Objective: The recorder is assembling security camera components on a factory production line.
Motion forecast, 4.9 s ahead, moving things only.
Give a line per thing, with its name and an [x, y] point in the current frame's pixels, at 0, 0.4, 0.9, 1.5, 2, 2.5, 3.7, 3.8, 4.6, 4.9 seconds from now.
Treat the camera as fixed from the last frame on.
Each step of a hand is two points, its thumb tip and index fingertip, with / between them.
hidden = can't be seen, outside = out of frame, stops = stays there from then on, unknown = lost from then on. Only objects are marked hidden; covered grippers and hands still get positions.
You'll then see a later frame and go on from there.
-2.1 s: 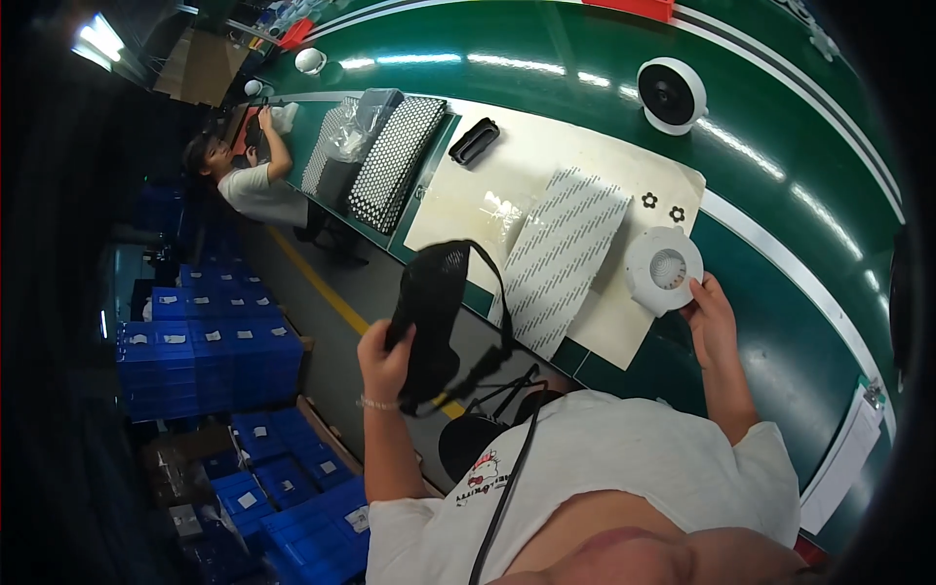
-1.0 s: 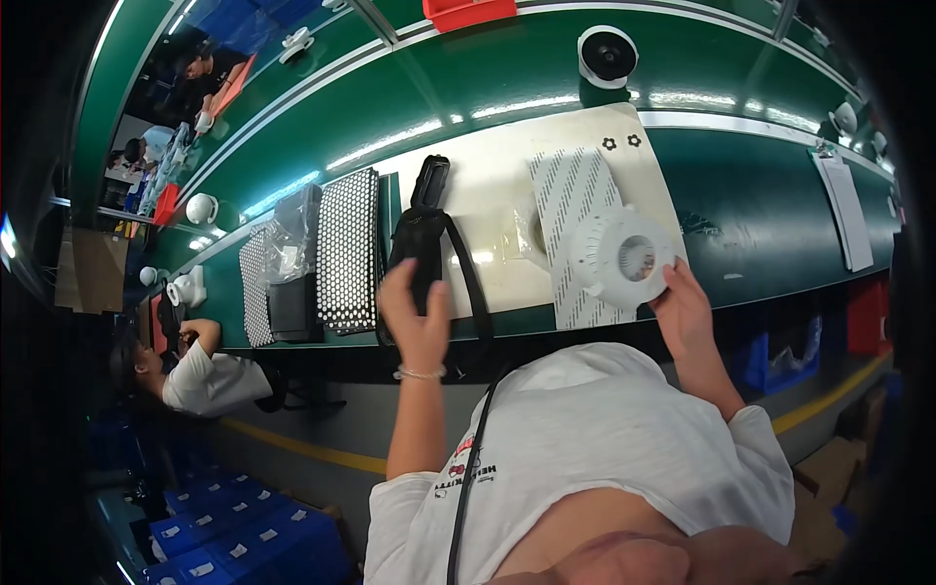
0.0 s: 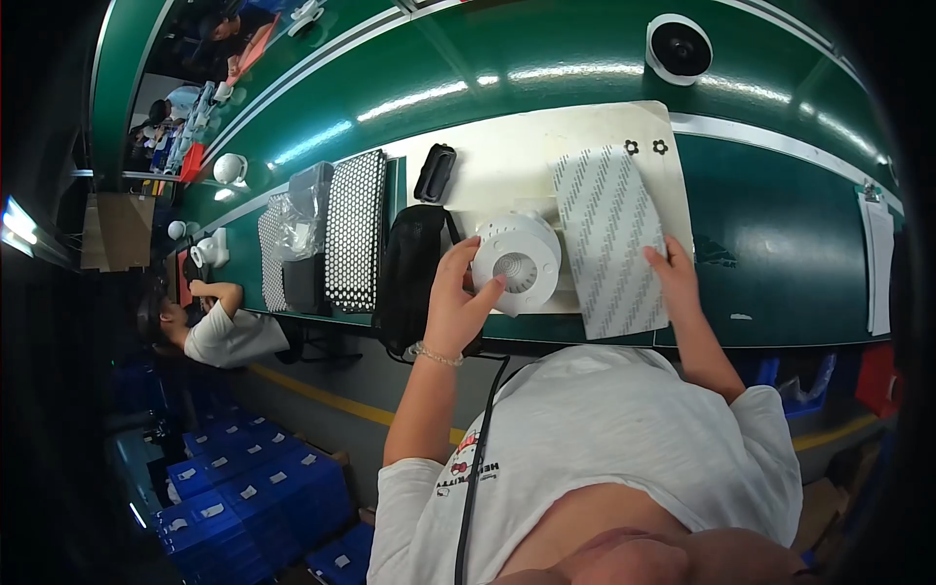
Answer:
white round camera unit: [516, 263] [571, 245] [561, 242] [557, 249] stops
sheet of black adhesive pads with printed backing: [610, 241] [705, 241] [680, 187] [459, 322] [425, 305] [435, 279] [456, 406] [446, 415] [458, 339] [448, 345]
left hand: [501, 278]/[485, 249] [556, 253]/[537, 227] [549, 251]/[544, 226] [407, 346]/[418, 304] [427, 348]/[416, 313] [417, 351]/[366, 310] [386, 356]/[403, 336] [411, 342]/[430, 313] [428, 345]/[418, 342] [431, 360]/[424, 339]
right hand: [649, 249]/[648, 236] [746, 229]/[745, 209] [741, 218]/[730, 180] [519, 319]/[507, 294] [456, 360]/[462, 260] [470, 302]/[463, 276] [472, 414]/[465, 379] [462, 432]/[459, 384] [514, 300]/[511, 280] [499, 314]/[501, 285]

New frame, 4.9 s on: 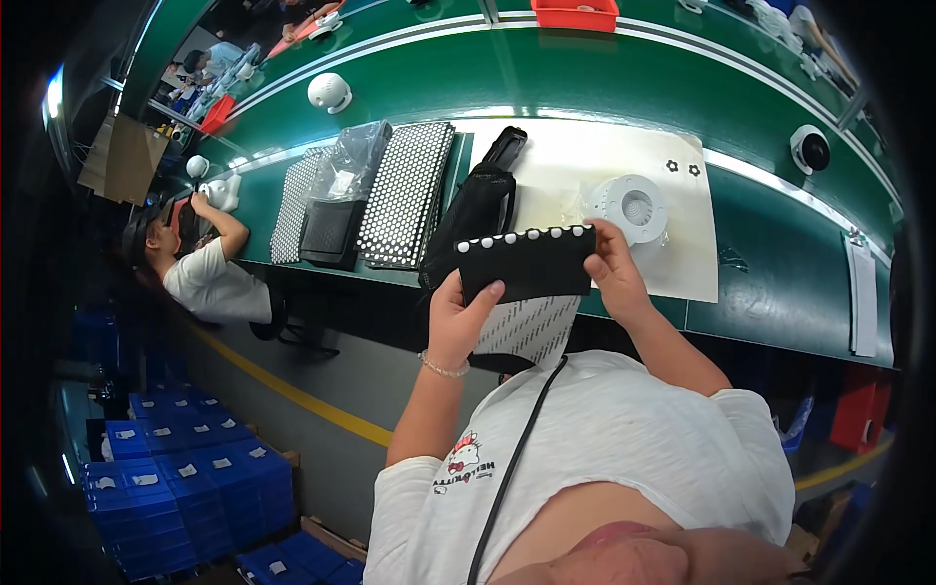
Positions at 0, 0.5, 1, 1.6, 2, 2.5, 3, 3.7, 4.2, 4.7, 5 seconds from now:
sheet of black adhesive pads with printed backing: [525, 278] [535, 293] [536, 294] [544, 293] [545, 296] [539, 298] [524, 305] [522, 307] [516, 307] [419, 295] [405, 304]
left hand: [504, 292]/[499, 269] [509, 300]/[510, 287] [512, 304]/[512, 293] [524, 305]/[520, 297] [529, 305]/[526, 297] [519, 308]/[516, 300] [504, 312]/[504, 304] [501, 314]/[500, 305] [492, 314]/[494, 305] [393, 307]/[387, 295] [383, 318]/[374, 306]
right hand: [581, 252]/[581, 231] [578, 271]/[579, 263] [598, 263]/[599, 251] [595, 276]/[604, 257] [589, 286]/[595, 267] [640, 180]/[646, 133] [639, 175]/[625, 129] [640, 188]/[639, 148] [623, 206]/[620, 180] [622, 235]/[619, 211] [626, 233]/[622, 205]

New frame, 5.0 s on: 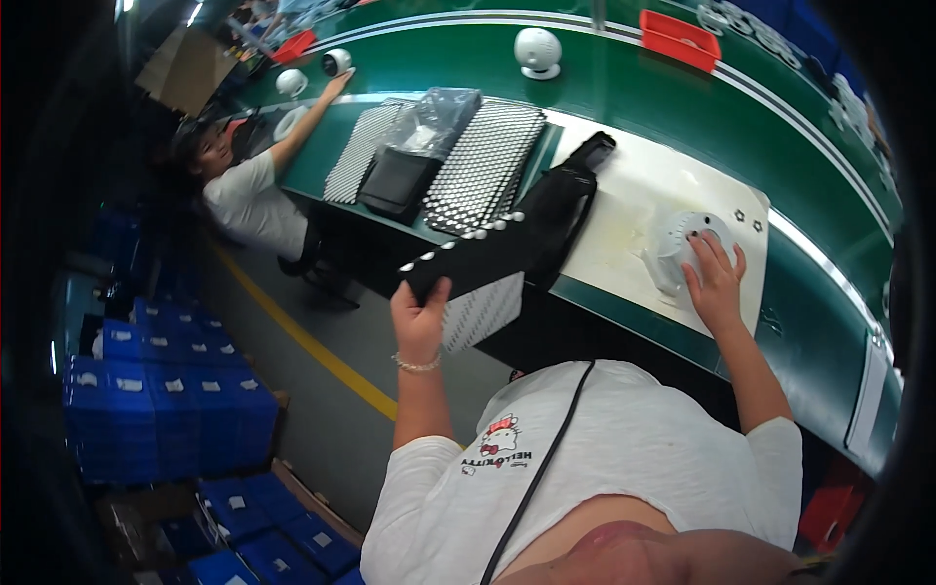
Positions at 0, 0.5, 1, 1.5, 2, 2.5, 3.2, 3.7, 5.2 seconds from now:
sheet of black adhesive pads with printed backing: [471, 272] [505, 289] [544, 291] [539, 293] [559, 286] [608, 302] [590, 306] [588, 298] [479, 339]
left hand: [445, 280]/[438, 265] [483, 299]/[481, 286] [516, 298]/[517, 287] [513, 300]/[515, 288] [534, 294]/[536, 283] [581, 306]/[582, 298] [566, 304]/[568, 300] [562, 300]/[566, 292] [458, 342]/[460, 338]
right hand: [690, 265]/[695, 237] [704, 273]/[711, 268] [711, 278]/[713, 277] [702, 287]/[710, 278] [703, 297]/[704, 287] [636, 311]/[647, 281] [726, 280]/[723, 275] [717, 280]/[718, 273] [725, 298]/[733, 262]

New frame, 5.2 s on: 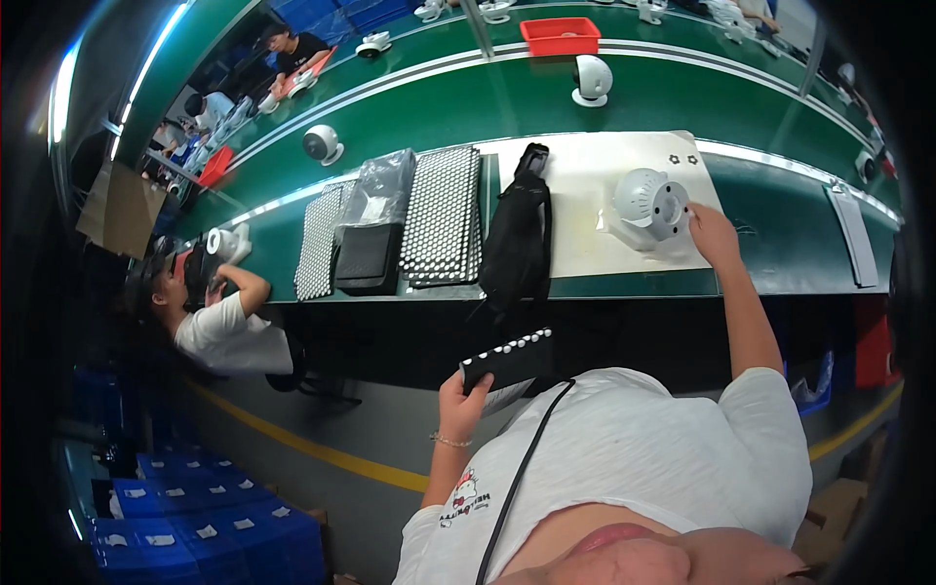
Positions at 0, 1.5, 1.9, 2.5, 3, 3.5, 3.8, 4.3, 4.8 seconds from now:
white round camera unit: [651, 203] [714, 90] stops
sheet of black adhesive pads with printed backing: [507, 364] [579, 270] [582, 273] [597, 260] [615, 259] [613, 265] [619, 265] [607, 268] [596, 277]
white round camera unit: [592, 80] [592, 80] [650, 52] [663, 180] [654, 193] stops
left hand: [490, 374]/[490, 371] [568, 279]/[562, 278] [572, 285]/[565, 284] [580, 272]/[578, 264] [593, 266]/[592, 260] [592, 272]/[591, 270] [599, 271]/[597, 270] [595, 279]/[592, 276] [580, 278]/[577, 284]
right hand: [697, 229]/[689, 197] [627, 129]/[628, 120] [630, 110]/[630, 101] [656, 180]/[658, 169] [647, 249]/[645, 228] [655, 242]/[656, 233] [648, 252]/[654, 238] [633, 258]/[636, 237] [669, 168]/[665, 134]

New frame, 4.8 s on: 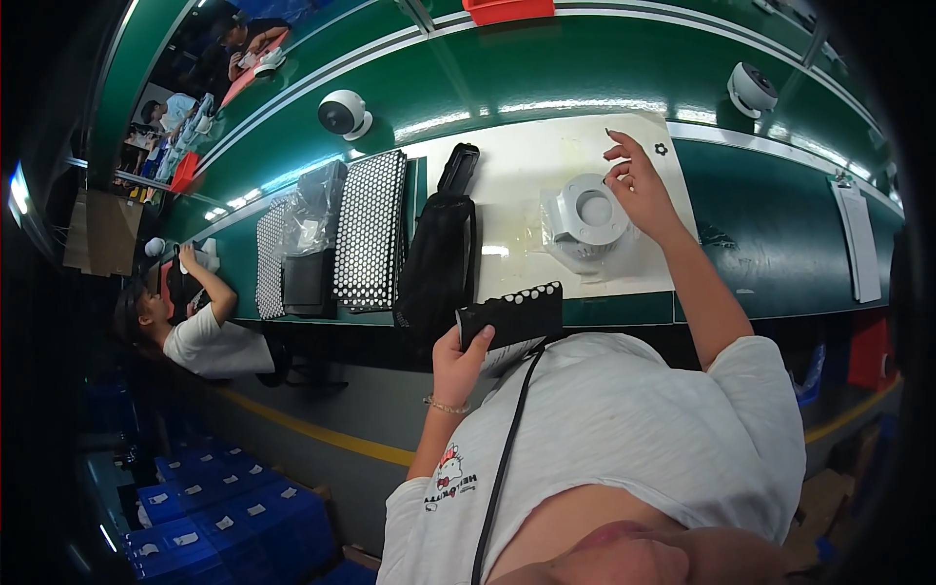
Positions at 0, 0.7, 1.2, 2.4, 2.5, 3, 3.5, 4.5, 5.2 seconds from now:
sheet of black adhesive pads with printed backing: [510, 320] [499, 314] [484, 321] [487, 336] [497, 335] [518, 352] [538, 343] [527, 338] [506, 316]
white round camera unit: [591, 216] [591, 216] [591, 216] [591, 216] [591, 216] [591, 216] [591, 216] [591, 216] [594, 170]
left hand: [489, 325]/[490, 327] [478, 320]/[480, 321] [463, 329]/[465, 327] [466, 344]/[468, 338] [474, 347]/[475, 340] [513, 360]/[511, 352] [512, 357]/[510, 351] [504, 350]/[503, 349] [489, 332]/[489, 327]
right hand: [616, 178]/[611, 134] [595, 187]/[582, 142] [591, 191]/[574, 171] [588, 265]/[582, 242] [562, 293]/[556, 267] [547, 351]/[551, 347] [624, 228]/[628, 227] [623, 239]/[615, 221] [602, 140]/[599, 134]

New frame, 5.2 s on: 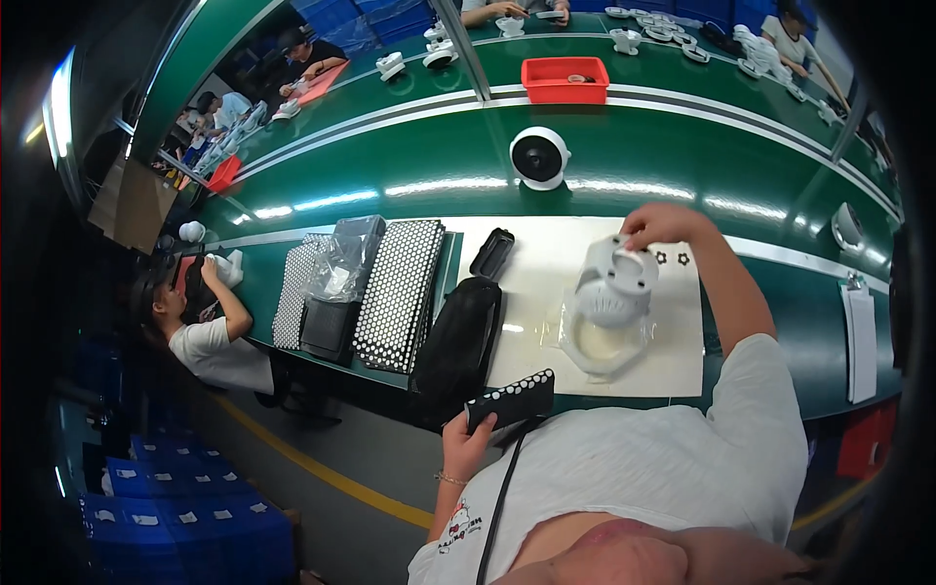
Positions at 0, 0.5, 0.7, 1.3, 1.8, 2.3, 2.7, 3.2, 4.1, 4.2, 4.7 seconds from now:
sheet of black adhesive pads with printed backing: [512, 402] [525, 397] [527, 394] [544, 386] [514, 337] [506, 328] stops
white round camera unit: [617, 282] [695, 167] [779, 226] stops
left hand: [494, 415]/[494, 410] [506, 409]/[503, 406] [507, 406]/[506, 403] [516, 375]/[516, 369] [501, 299]/[474, 264] [444, 336]/[425, 302] [446, 335]/[434, 306] [448, 335]/[437, 306] [469, 366]/[469, 353] stops
right hand: [630, 252]/[629, 244] [671, 213]/[677, 202] [674, 225]/[682, 214] [667, 321]/[668, 306] [681, 389]/[683, 380] [683, 392]/[685, 385] [671, 382]/[679, 374] [660, 376]/[672, 369] [672, 384]/[682, 373] stops

